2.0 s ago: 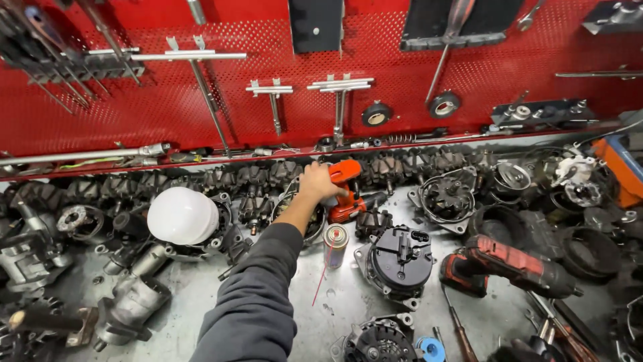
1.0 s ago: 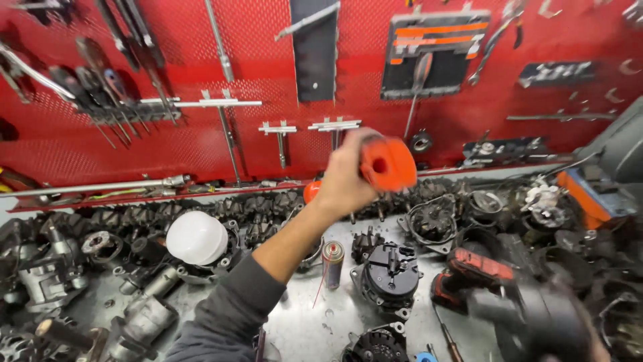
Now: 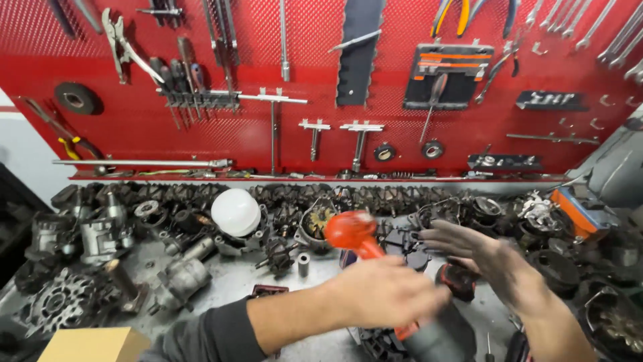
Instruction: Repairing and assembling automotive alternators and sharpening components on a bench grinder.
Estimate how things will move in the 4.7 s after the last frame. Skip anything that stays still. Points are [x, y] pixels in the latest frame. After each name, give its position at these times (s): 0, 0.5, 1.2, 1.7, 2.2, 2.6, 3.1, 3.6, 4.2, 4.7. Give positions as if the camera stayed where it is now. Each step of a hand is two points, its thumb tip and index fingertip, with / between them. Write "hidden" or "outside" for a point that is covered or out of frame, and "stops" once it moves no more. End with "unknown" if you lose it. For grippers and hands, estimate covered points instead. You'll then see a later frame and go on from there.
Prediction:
orange cordless drill: [374, 256] [429, 286] [348, 360] [425, 312] [385, 168] [357, 183] [352, 194] [357, 198] [361, 200] [359, 204]
black drill battery pack: [442, 339] [419, 328] [393, 316] [509, 334] [397, 210] [364, 216] [354, 227] [358, 226] [361, 225] [361, 230]
brown-handled screwdriver: [453, 329] [453, 329] [453, 329] [453, 329] [453, 329] [453, 329] [453, 329] [452, 325] [450, 319] [457, 344]
left hand: [420, 305]/[435, 292] [380, 360]/[400, 341] [315, 315]/[315, 313] [298, 233]/[359, 239] [385, 178]/[383, 193] [362, 181]/[361, 191] [360, 196]/[350, 210] [363, 202]/[352, 218] [362, 204]/[342, 218] [323, 218]/[314, 214]
right hand: [499, 241]/[432, 232] [411, 333]/[410, 261] outside/[354, 340] [415, 325]/[419, 315] [461, 244]/[470, 218] outside outside/[473, 350] [421, 294]/[428, 276] [445, 327]/[440, 309] outside/[461, 357]

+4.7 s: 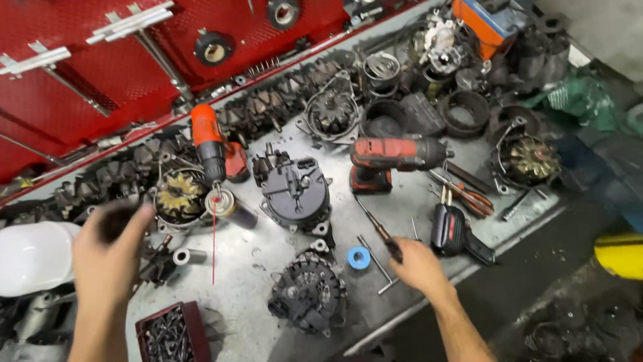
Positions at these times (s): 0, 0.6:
left hand: [150, 214]/[138, 210] outside
right hand: [394, 261]/[392, 247] [392, 262]/[403, 257]

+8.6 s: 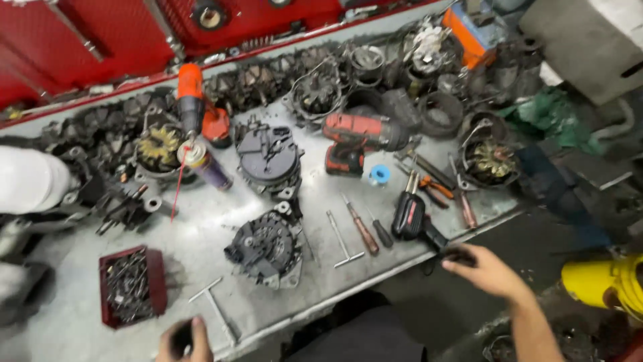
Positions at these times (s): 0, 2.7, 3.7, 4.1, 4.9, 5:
black soldering gun: [411, 216] [411, 216] [430, 223] [380, 286] outside outside
small open-end wrench: hidden outside [501, 257] [468, 275] [373, 330] [361, 329]
left hand: [198, 324]/[190, 327] [304, 261]/[297, 260] [427, 220]/[399, 210] [394, 294]/[364, 284] outside outside/[332, 359]
right hand: [448, 268]/[442, 258] outside [504, 267]/[491, 257] [420, 340]/[418, 311] [375, 342]/[366, 322] [362, 342]/[356, 320]

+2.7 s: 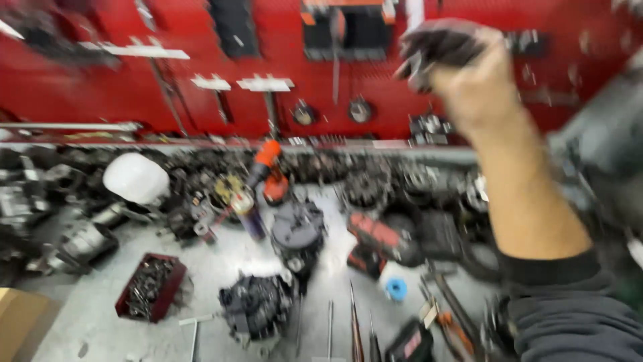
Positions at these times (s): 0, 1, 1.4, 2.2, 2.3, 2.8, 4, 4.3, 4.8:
black soldering gun: [412, 340] outside outside outside outside outside outside outside outside
small open-end wrench: [415, 35] outside outside outside outside outside outside outside outside
left hand: [294, 357]/[288, 352] outside/[413, 351] outside outside outside outside outside outside outside
right hand: [426, 74]/[416, 39] outside outside outside outside outside outside outside outside

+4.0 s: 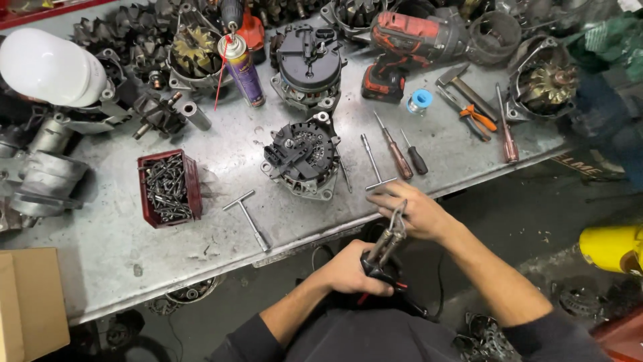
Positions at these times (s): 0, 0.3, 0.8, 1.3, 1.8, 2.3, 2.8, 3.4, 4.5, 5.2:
black soldering gun: [382, 263] [376, 260] [386, 264] [382, 264] [366, 251] [377, 246] [376, 267] [392, 260] [403, 272] [398, 275]
small open-end wrench: [404, 210] [403, 207] [396, 208] [396, 187] [459, 199] [419, 219] [427, 227] [438, 237] [441, 240] [437, 246]
left hand: [389, 293]/[384, 276] [388, 284]/[383, 268] [394, 290]/[389, 275] [393, 290]/[389, 275] [378, 259]/[365, 240] [399, 244]/[386, 236] [388, 268]/[391, 253] [409, 276]/[384, 258] [415, 292]/[390, 258] [404, 300]/[386, 265]
right hand: [379, 209]/[371, 200] [397, 190]/[393, 180] [376, 190]/[379, 176] [403, 177]/[387, 155] [450, 203]/[462, 213] [411, 242]/[404, 244] [422, 246]/[417, 239] [454, 259]/[455, 239] [454, 266]/[461, 250] [463, 270]/[464, 269]

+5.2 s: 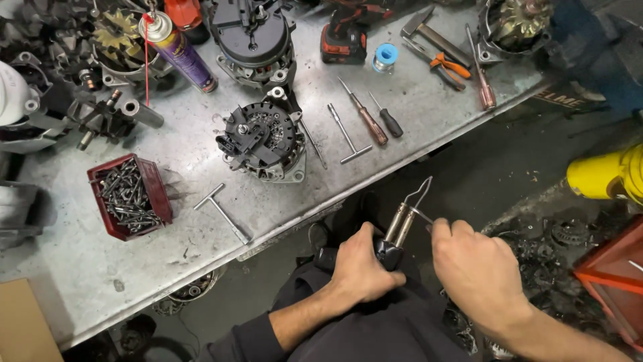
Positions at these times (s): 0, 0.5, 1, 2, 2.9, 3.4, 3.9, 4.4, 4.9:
black soldering gun: [389, 251] [377, 250] [365, 247] [358, 255] [364, 254] [365, 254] [369, 247] stops
small open-end wrench: [425, 218] [408, 200] [407, 193] [392, 161] [394, 163] [397, 162] [409, 166] [413, 168] [415, 170]
left hand: [398, 276]/[376, 243] [386, 268]/[377, 238] [380, 260]/[368, 233] [373, 279]/[375, 239] [377, 279]/[377, 243] [380, 274]/[378, 241] [384, 263]/[365, 232] stops
right hand: [453, 239]/[454, 238] [422, 212]/[418, 195] [421, 202]/[430, 194] [371, 193]/[387, 184] [389, 183]/[389, 174] [389, 186]/[388, 172] [372, 200]/[396, 187] [392, 193]/[400, 182] [396, 191]/[401, 181]

